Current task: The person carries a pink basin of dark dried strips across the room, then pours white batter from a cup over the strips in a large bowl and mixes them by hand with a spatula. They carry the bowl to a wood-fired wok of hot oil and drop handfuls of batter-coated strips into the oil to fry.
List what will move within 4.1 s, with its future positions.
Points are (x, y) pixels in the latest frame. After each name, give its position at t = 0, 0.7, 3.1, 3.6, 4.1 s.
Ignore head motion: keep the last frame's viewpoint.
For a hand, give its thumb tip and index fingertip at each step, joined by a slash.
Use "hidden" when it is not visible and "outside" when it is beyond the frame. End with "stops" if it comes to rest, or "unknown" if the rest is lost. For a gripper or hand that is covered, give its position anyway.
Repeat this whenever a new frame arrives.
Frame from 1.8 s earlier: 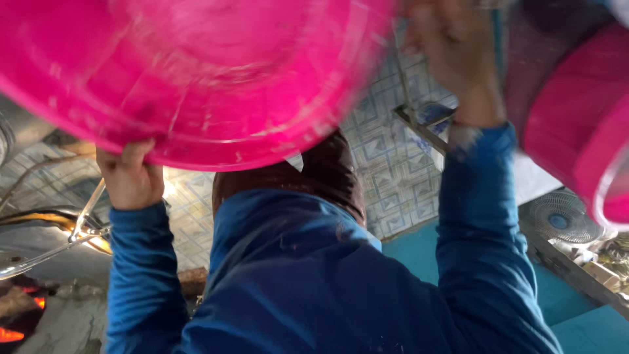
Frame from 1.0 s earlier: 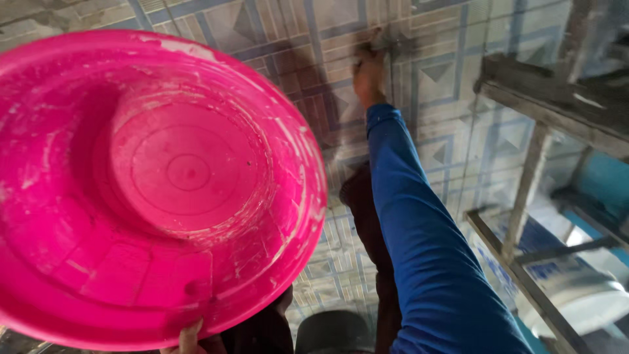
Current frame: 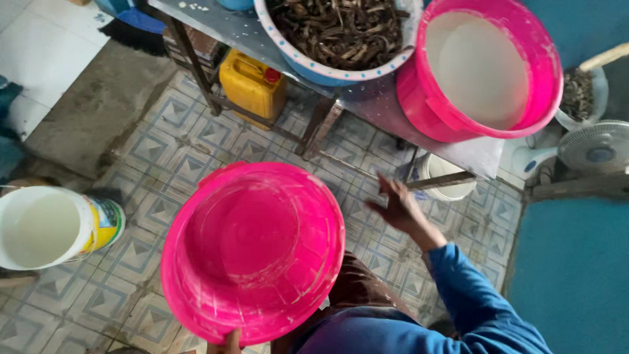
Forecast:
empty pink plastic basin: (254, 252) (493, 267) (516, 34) (471, 55) (471, 55)
left hand: (237, 316)/(216, 299) (440, 264)/(437, 248) unknown
right hand: (365, 205)/(377, 167) (513, 338)/(505, 323) (530, 30)/(522, 38) (503, 34)/(497, 43) (568, 85)/(548, 84)

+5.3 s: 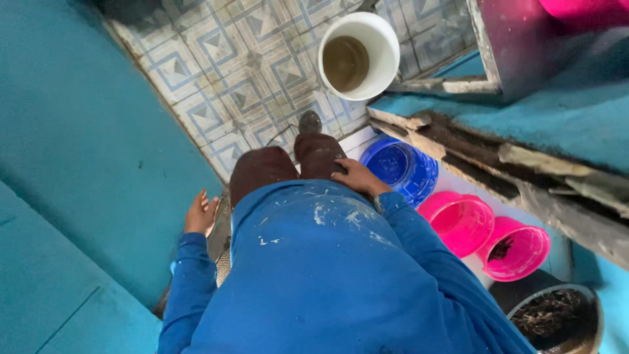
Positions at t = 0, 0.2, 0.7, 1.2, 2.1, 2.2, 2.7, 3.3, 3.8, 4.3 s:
left hand: (224, 186)/(206, 174) (211, 204)/(202, 203) (157, 40)/(149, 41) (263, 30)/(259, 21) (280, 43)/(275, 36) (280, 34)/(275, 24) (293, 45)/(296, 45) (289, 47)/(287, 46) (286, 48)/(285, 44) (292, 53)/(292, 50)
right hand: (327, 176)/(330, 158) (320, 151)/(325, 144) (312, 73)/(321, 83) (274, 15)/(278, 13) (287, 40)/(288, 39) (286, 42)/(286, 41) (298, 50)/(299, 50) (299, 47)/(299, 46) (291, 49)/(292, 44) (297, 53)/(295, 55)

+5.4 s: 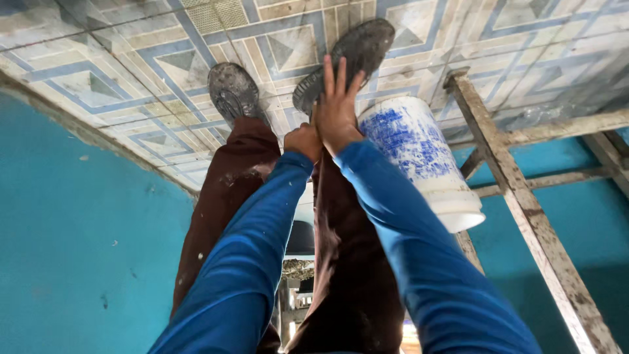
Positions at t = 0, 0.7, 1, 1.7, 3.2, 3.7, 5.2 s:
left hand: (318, 128)/(315, 105) (306, 122)/(312, 97) (311, 117)/(318, 82) outside unknown
right hand: (325, 115)/(332, 94) (314, 107)/(324, 94) (325, 206)/(320, 173) outside outside outside outside

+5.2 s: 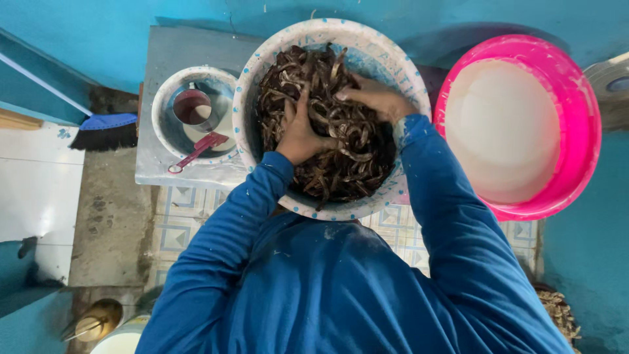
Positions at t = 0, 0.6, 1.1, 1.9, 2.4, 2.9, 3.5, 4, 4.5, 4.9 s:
small blue and white bowl: (197, 116) (197, 116) (197, 116) (197, 116) (197, 113) (132, 125) (327, 145) (324, 153) (319, 162) (316, 171)
metal cup with handle: (196, 108) (196, 108) (196, 108) (196, 108) (198, 107) (123, 112) (303, 130) (303, 137) (302, 144) (301, 151)
pink spatula: (200, 150) (200, 150) (200, 150) (200, 150) (201, 145) (115, 165) (303, 169) (292, 172) (280, 177) (269, 181)
pile of dark dried strips: (326, 123) (331, 120) (324, 118) (340, 110) stops
left hand: (336, 146)/(304, 86) (323, 107)/(319, 60) (305, 173)/(299, 137) (225, 180)/(223, 181) (180, 137)/(193, 148) (78, 162)/(87, 172) (293, 123)/(291, 130) unknown
right hand: (338, 96)/(347, 74) (374, 119)/(370, 101) (352, 126)/(349, 90) (369, 168)/(364, 147) (405, 191)/(414, 190) (416, 183)/(425, 180) (413, 175)/(439, 158) (434, 237)/(460, 231) (452, 235)/(474, 224) (446, 178)/(458, 159)

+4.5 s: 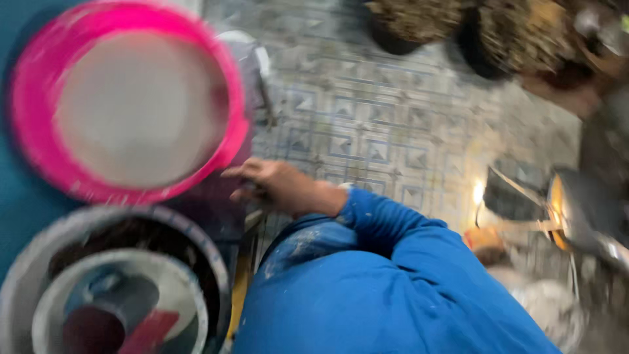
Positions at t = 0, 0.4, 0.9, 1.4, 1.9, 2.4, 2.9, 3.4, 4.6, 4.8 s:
small blue and white bowl: outside outside outside outside (112, 332) (70, 217) (84, 279) (87, 307) (45, 219) outside
metal cup with handle: outside outside outside outside outside (27, 107) (136, 62) (196, 97) (14, 153) (7, 265)
pink spatula: outside outside outside outside outside (85, 263) (122, 319) (132, 340) (65, 260) outside
right hand: (237, 202)/(223, 178) (151, 240)/(126, 229) (177, 268)/(154, 255) (132, 318)/(106, 310) (104, 279)/(81, 284) (85, 73)/(99, 81) (173, 54)/(172, 48) (212, 86)/(217, 82) (11, 97)/(56, 101) (18, 227)/(39, 222)

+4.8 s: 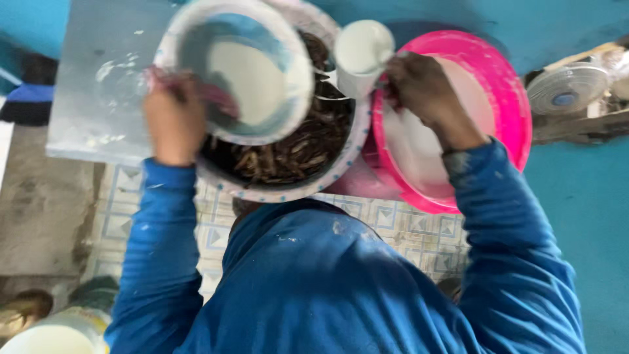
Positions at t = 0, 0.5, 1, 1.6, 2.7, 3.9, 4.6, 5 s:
small blue and white bowl: (237, 71) (83, 137) (213, 108) (330, 90) (297, 102) (164, 59) (122, 141) (168, 125)
metal cup with handle: (362, 57) (296, 91) (351, 58) (469, 112) (404, 117) (328, 106) (274, 8) (292, 33)
pink spatula: (204, 92) (60, 187) (176, 137) (294, 106) (256, 119) (130, 94) (90, 181) (130, 158)
left hand: (192, 76)/(192, 90) (26, 180)/(38, 193) (161, 124)/(160, 136) (283, 91)/(281, 108) (248, 103)/(240, 120) (109, 88)/(113, 99) (54, 171)/(69, 183) (110, 145)/(110, 161)
right hand: (389, 67)/(385, 77) (306, 118)/(310, 109) (365, 82)/(370, 95) (466, 113)/(471, 126) (418, 125)/(414, 129) (365, 113)/(359, 107) (303, 53)/(300, 46) (309, 73)/(317, 66)

